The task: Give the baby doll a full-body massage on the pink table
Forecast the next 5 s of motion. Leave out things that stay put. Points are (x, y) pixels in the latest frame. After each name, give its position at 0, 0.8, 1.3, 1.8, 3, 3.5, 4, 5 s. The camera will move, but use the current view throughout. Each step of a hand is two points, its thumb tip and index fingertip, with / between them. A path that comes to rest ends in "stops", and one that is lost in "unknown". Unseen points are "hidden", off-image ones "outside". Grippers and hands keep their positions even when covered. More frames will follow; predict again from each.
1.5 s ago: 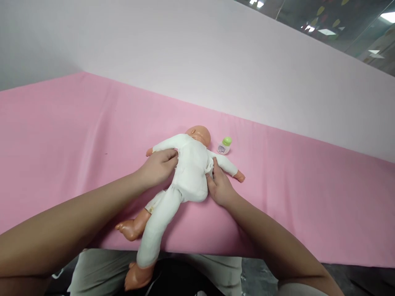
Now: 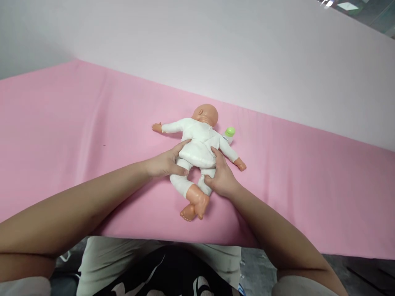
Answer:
baby doll with white cloth body: (199, 147) (201, 149) (198, 150) (197, 151) (197, 162) (195, 166) stops
left hand: (190, 172)/(192, 140) (189, 171)/(198, 161) (190, 167)/(191, 139) (194, 176)/(198, 165) (194, 168)/(199, 165) (191, 164)/(194, 166) (194, 166)/(200, 161) (194, 168)/(200, 151)
right hand: (206, 177)/(211, 147) (206, 174)/(212, 147) (205, 176)/(200, 161) (202, 173)/(196, 165) (198, 172)/(198, 165) (201, 170)/(199, 167) (201, 170)/(198, 160) (200, 170)/(200, 151)

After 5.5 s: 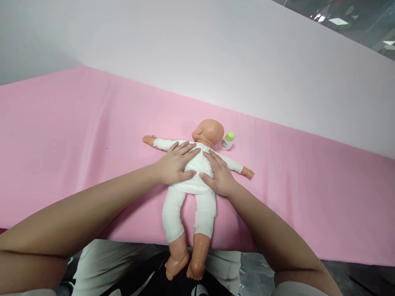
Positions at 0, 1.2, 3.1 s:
baby doll with white cloth body: (196, 171) (197, 173) (213, 228)
left hand: (194, 172)/(200, 150) (190, 169)/(199, 157) (207, 228)/(218, 220)
right hand: (200, 174)/(203, 153) (205, 172)/(204, 168) (199, 197)/(197, 205)

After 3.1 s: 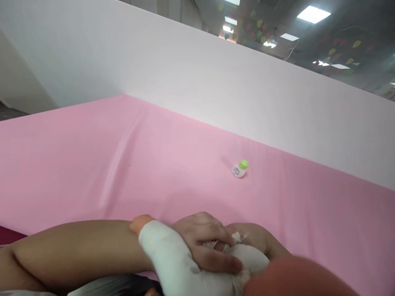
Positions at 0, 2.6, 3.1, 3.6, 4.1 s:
baby doll with white cloth body: (228, 271) (216, 196) (214, 192) (214, 192) (215, 189)
left hand: (221, 269)/(234, 261) (210, 190)/(204, 193) (206, 183)/(189, 188) (198, 201)/(210, 197) (205, 210)/(216, 194)
right hand: (214, 228)/(210, 238) (236, 186)/(228, 190) (233, 191)/(237, 201) (231, 211)/(217, 195) (219, 215)/(217, 188)

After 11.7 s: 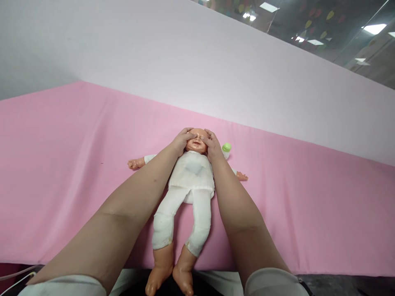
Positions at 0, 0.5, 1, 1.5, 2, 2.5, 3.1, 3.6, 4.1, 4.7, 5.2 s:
left hand: (197, 136)/(195, 130) (197, 133)/(196, 131) (195, 135)/(195, 130) (199, 133)/(197, 131) (194, 132)/(195, 130) (194, 139)/(191, 131) stops
right hand: (201, 136)/(205, 130) (203, 132)/(205, 131) (204, 138)/(206, 130) (202, 133)/(206, 131) (208, 136)/(206, 132) (200, 142)/(207, 135) (196, 144)/(209, 134) (203, 142)/(207, 133) (199, 143)/(208, 134) (201, 142)/(208, 134) (205, 141)/(207, 135)

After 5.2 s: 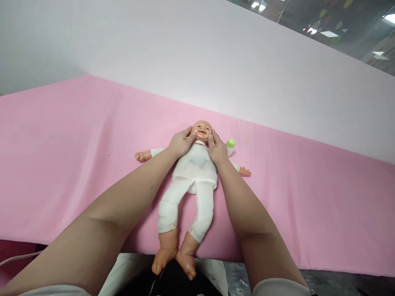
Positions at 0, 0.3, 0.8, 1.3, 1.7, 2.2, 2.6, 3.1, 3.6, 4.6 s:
right hand: (209, 135)/(212, 130) (199, 140)/(211, 133) (208, 136)/(210, 132) (208, 136)/(210, 133) (202, 138)/(210, 135) (210, 135)/(210, 133) (204, 138)/(210, 134) (206, 137)/(210, 134) stops

